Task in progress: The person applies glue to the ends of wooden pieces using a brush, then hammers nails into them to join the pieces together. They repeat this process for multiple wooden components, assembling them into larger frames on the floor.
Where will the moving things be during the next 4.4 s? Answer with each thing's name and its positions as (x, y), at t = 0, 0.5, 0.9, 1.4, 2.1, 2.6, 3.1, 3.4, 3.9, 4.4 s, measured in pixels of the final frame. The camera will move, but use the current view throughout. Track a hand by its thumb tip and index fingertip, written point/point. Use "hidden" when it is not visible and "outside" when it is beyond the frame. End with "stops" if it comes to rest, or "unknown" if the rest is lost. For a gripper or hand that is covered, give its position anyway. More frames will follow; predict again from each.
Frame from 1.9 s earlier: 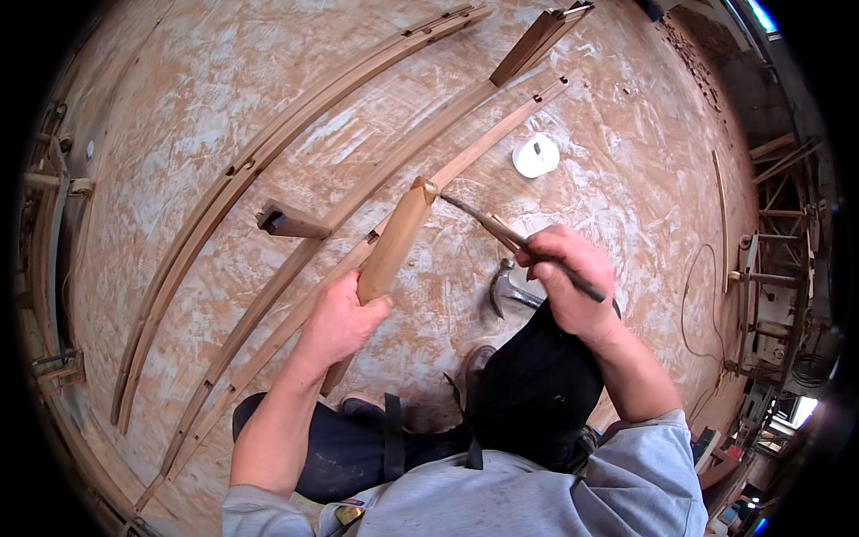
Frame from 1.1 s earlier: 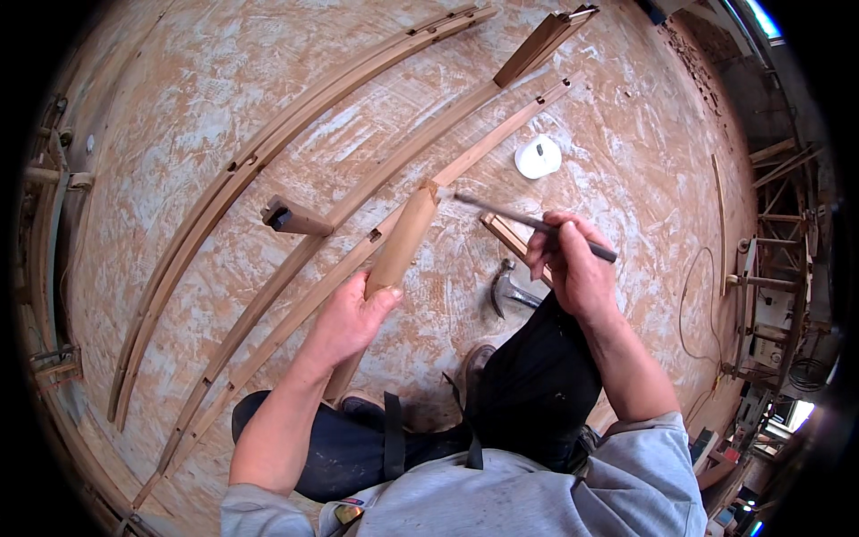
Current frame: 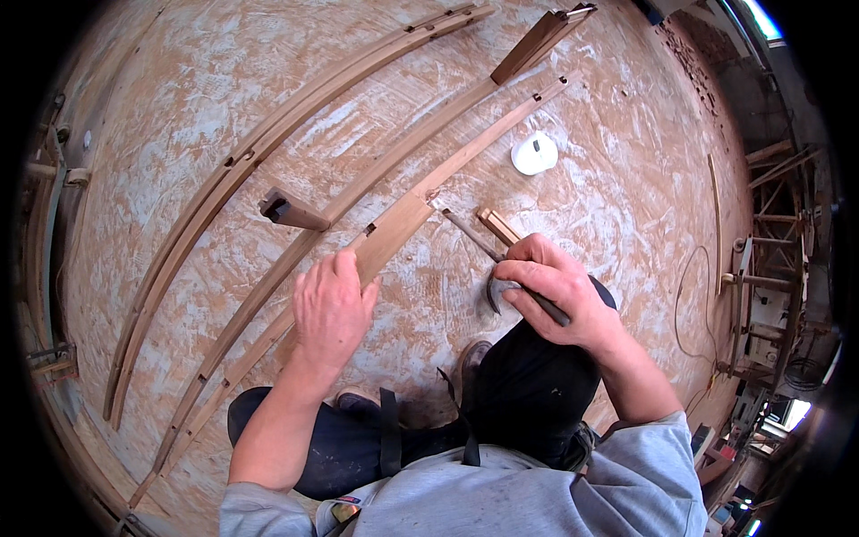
short grooved wooden piece: (357, 267) (363, 263) (366, 262) (369, 255) (313, 236) (308, 261) (303, 263) (290, 269) stops
long thin glue brush: (501, 260) (517, 253) (525, 242) (570, 156) (547, 158) (607, 167) (541, 235) (534, 246) (535, 256) (520, 245)
left hand: (372, 281)/(353, 262) (376, 283)/(356, 256) (377, 283)/(360, 257) (373, 286)/(361, 249) (266, 262)/(257, 215) (254, 272)/(261, 256) (254, 269)/(267, 256) (239, 275)/(254, 262) stops
right hand: (510, 293)/(503, 273) (523, 286)/(516, 264) (535, 262)/(526, 245) (576, 150)/(570, 154) (544, 156)/(539, 159) (631, 171)/(620, 171) (589, 223)/(561, 225) (574, 250)/(547, 239) (583, 265)/(546, 261) (556, 241)/(534, 235)

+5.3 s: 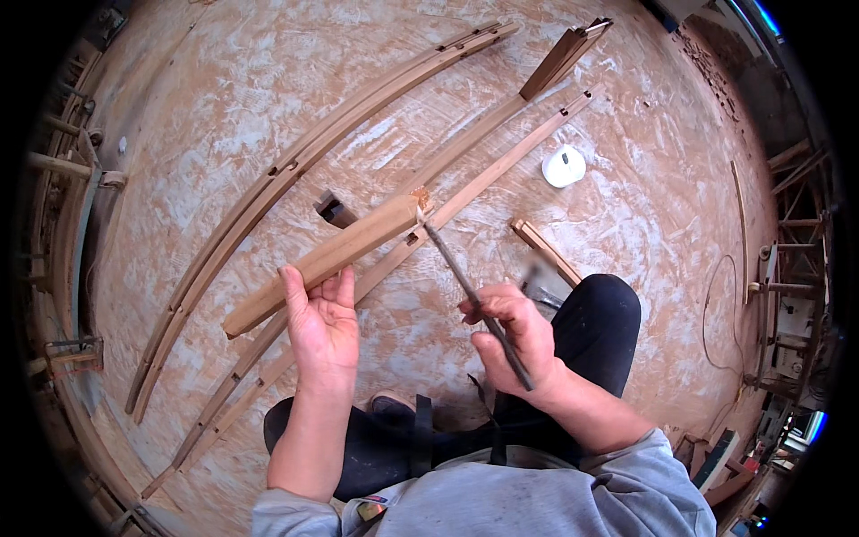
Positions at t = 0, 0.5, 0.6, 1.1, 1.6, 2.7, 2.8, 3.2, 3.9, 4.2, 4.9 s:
long thin glue brush: (475, 297) (451, 304) (459, 291) (514, 261) (449, 288) (582, 173) (581, 173) (628, 169) (564, 245) (575, 248) (521, 283)
left hand: (283, 270)/(306, 261) (281, 270)/(308, 259) (281, 270)/(308, 259) (281, 267)/(303, 258) (281, 265)/(307, 254) (273, 285)/(273, 259) (273, 287)/(272, 261) (285, 283)/(280, 255) (283, 288)/(284, 256) (281, 291)/(277, 258) (291, 285)/(280, 256)
right hand: (463, 338)/(482, 312) (433, 343)/(449, 312) (439, 333)/(458, 302) (520, 272)/(520, 259) (440, 326)/(450, 299) (576, 168)/(575, 168) (575, 169)/(574, 168) (646, 170)/(636, 173) (615, 232)/(587, 237) (614, 266)/(600, 256) (533, 320)/(528, 293)

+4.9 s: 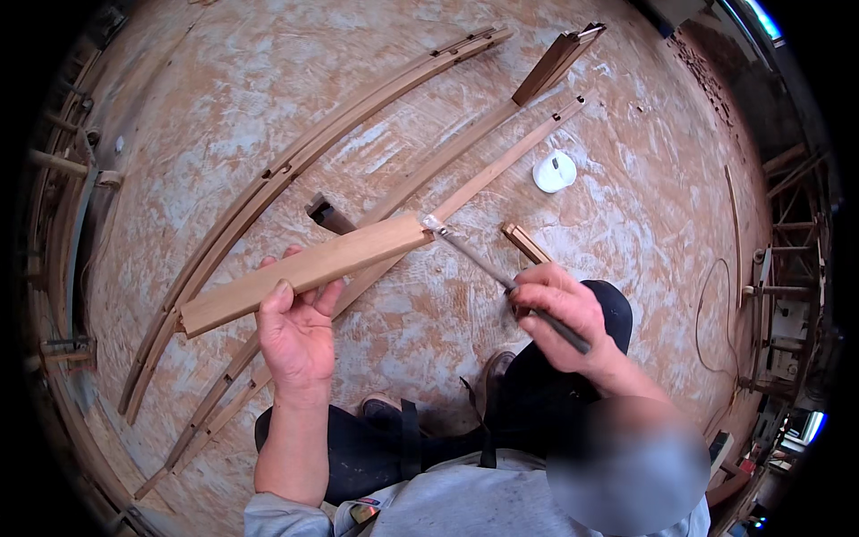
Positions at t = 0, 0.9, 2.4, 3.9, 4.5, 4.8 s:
short grooved wooden piece: (306, 271) (333, 269) (319, 260) (198, 376) (224, 427) (224, 427)
long thin glue brush: (510, 285) (571, 175) (534, 262) (594, 178) (575, 184) (575, 184)
left hand: (283, 286)/(272, 258) (293, 293)/(287, 260) (280, 275)/(288, 245) (174, 374)/(185, 361) (206, 408)/(229, 402) (208, 408)/(230, 401)
right hand: (522, 321)/(517, 294) (564, 173)/(561, 173) (544, 297)/(538, 282) (613, 170)/(601, 182) (568, 274)/(580, 270) (534, 296)/(549, 286)

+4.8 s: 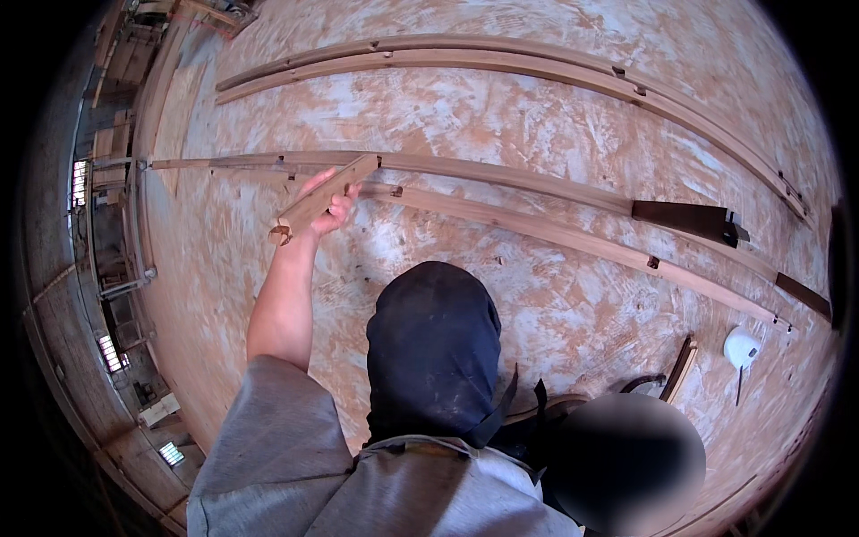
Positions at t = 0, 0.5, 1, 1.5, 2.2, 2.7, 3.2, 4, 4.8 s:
short grooved wooden piece: (323, 197) (322, 164) (322, 151) (300, 150) (279, 142) (279, 147) (278, 151) (283, 149) (285, 154)
claw hammer: (644, 384) (644, 384) (644, 384) (631, 355) (422, 82) (284, 144) (272, 137) (285, 142) (307, 148)
left hand: (329, 166)/(357, 181) (332, 147)/(351, 152) (323, 148)/(339, 142) (340, 142)/(334, 135) (346, 127)/(344, 128) (347, 128)/(339, 126) stops
right hand: (638, 392)/(647, 396) (632, 389)/(643, 393) (631, 390)/(642, 394) (652, 421)/(661, 423) (520, 238)/(536, 192) (313, 158)/(345, 142) (293, 153)/(334, 139) (303, 160)/(345, 149) (332, 167)/(385, 160)

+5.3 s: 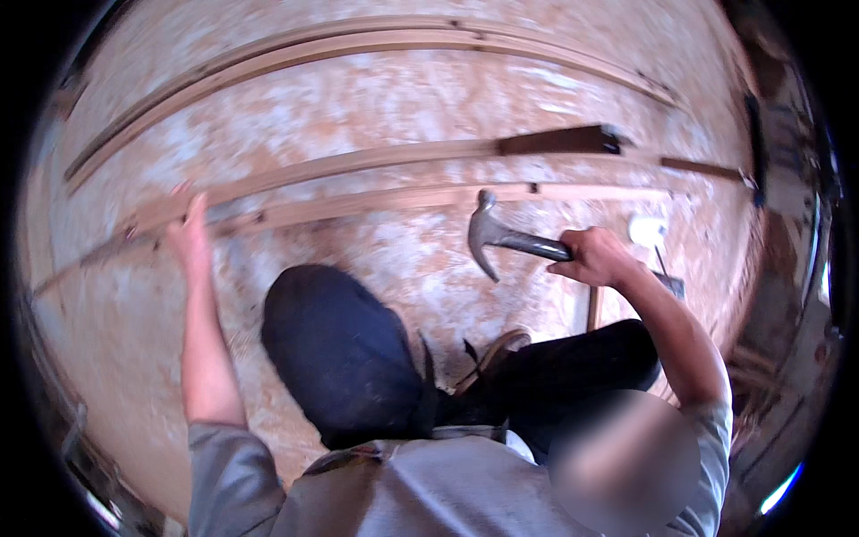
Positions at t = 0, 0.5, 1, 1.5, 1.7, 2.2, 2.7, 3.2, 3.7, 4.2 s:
short grooved wooden piece: (161, 213) (199, 204) stops
long thin glue brush: (659, 256) (659, 256) (659, 256) (659, 256) (659, 252) (656, 250) (699, 286) (702, 301) (711, 309) (719, 311)
claw hammer: (557, 250) (536, 301) stops
short grooved wooden piece: (595, 307) (595, 307) (611, 277) (648, 260) (633, 262) (645, 273) (659, 270) (673, 282) (676, 285) (670, 268)
left hand: (197, 198)/(184, 186) (206, 256)/(201, 246) (564, 269)/(565, 245) (594, 262)/(582, 230) (582, 263)/(566, 230) (593, 268)/(578, 243) (606, 261)/(588, 245) (619, 274)/(600, 251) (619, 273)/(602, 250) (602, 258)/(601, 224)
right hand: (552, 269)/(571, 256) (525, 310)/(535, 300) (580, 302)/(581, 300) (645, 275)/(636, 272) (660, 261)/(654, 259) (648, 244)/(645, 238) (698, 302)/(694, 297) (701, 309)/(693, 301) (706, 314)/(698, 305) (710, 320)/(703, 308)

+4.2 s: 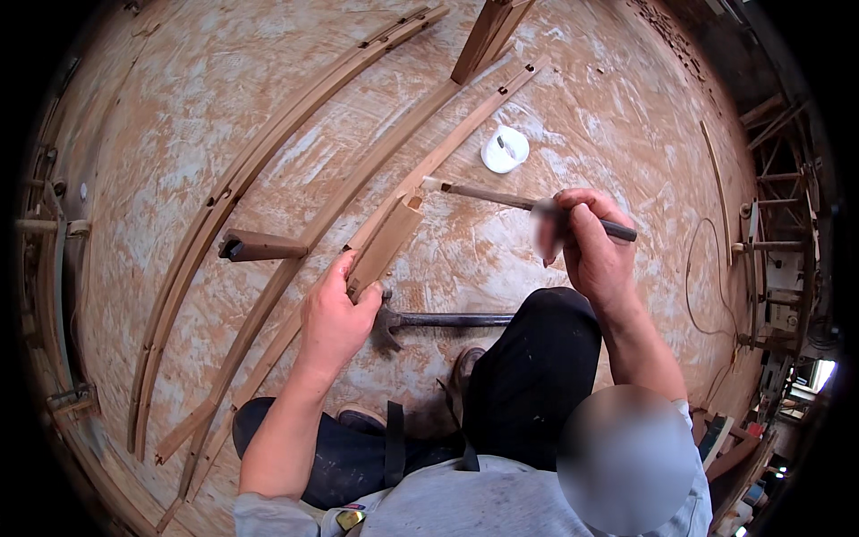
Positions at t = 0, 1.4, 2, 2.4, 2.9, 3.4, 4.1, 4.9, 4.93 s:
long thin glue brush: (532, 205) (563, 140) (503, 196) (499, 194) (505, 204) (506, 205) (516, 183) (548, 148) (548, 149)
short grooved wooden piece: (372, 264) (362, 268) (358, 268) (350, 277) (338, 286) (341, 287) (347, 303) (341, 292) (341, 292)
left hand: (376, 286)/(358, 255) (373, 297)/(347, 275) (374, 293)/(349, 265) (367, 293)/(347, 264) (354, 294)/(342, 262) (362, 298)/(347, 264) (331, 264)/(371, 289) (321, 254)/(350, 264) (320, 252)/(349, 263)
right hand: (574, 205)/(551, 202) (581, 139)/(571, 142) (533, 181)/(518, 189) (528, 184)/(515, 192) (533, 198)/(522, 197) (550, 193)/(533, 200) (576, 165)/(548, 171) (561, 139)/(552, 146) (560, 137)/(550, 145)

